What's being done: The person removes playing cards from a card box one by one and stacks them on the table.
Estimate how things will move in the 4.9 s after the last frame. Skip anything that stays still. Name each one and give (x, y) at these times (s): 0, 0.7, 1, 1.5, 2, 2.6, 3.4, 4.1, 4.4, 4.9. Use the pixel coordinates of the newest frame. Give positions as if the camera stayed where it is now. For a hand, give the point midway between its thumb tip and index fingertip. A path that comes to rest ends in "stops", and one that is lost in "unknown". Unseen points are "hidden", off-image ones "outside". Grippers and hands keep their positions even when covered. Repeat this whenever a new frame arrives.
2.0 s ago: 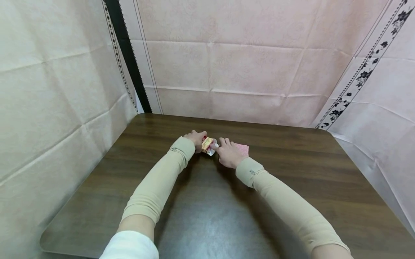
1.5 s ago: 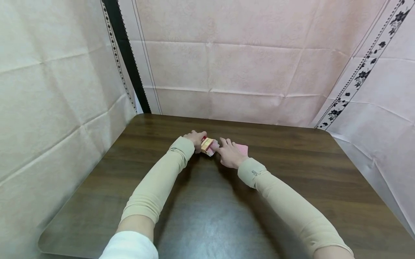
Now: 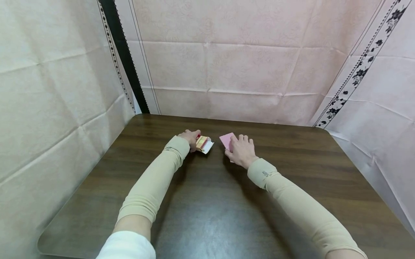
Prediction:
pink-backed playing card: (228, 141) (235, 149) (235, 149) (240, 148) (240, 148) (240, 148) hidden hidden hidden hidden
pink-backed playing card: hidden hidden hidden hidden hidden (211, 149) (219, 145) (235, 147) stops
right hand: (228, 146) (232, 150) (231, 149) (211, 150) (210, 153) (207, 153) (221, 148) (233, 148) (233, 150) (217, 146)

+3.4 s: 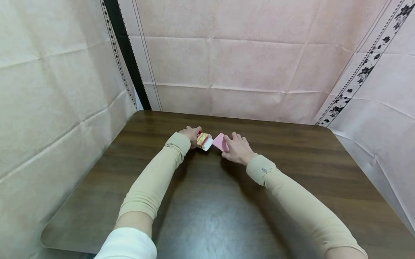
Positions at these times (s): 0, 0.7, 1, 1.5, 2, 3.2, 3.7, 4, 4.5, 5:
pink-backed playing card: (220, 142) (236, 145) (235, 145) (238, 146) stops
right hand: (222, 146) (234, 146) (234, 148) (219, 144) (212, 147) (208, 149) stops

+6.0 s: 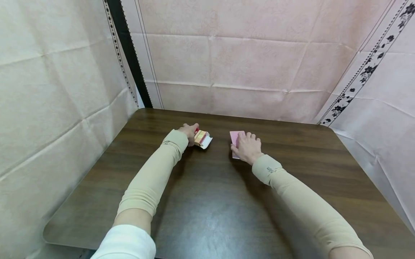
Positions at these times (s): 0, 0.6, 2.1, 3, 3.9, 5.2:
pink-backed playing card: (237, 138) (236, 144) (244, 144) (244, 144) hidden hidden
pink-backed playing card: hidden hidden (212, 144) (218, 143) (237, 143) (243, 145)
left hand: (193, 137) (194, 137) (199, 139) (193, 138) (194, 138) (201, 140)
right hand: (234, 142) (234, 144) (209, 148) (219, 147) (236, 144) (211, 149)

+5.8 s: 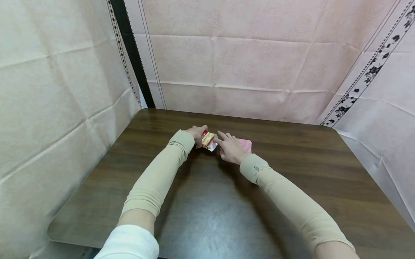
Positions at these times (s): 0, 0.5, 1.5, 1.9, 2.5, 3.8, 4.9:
pink-backed playing card: hidden hidden hidden hidden hidden (211, 145) (239, 141)
right hand: (215, 145) (215, 146) (213, 142) (213, 141) (211, 142) (207, 146) (238, 141)

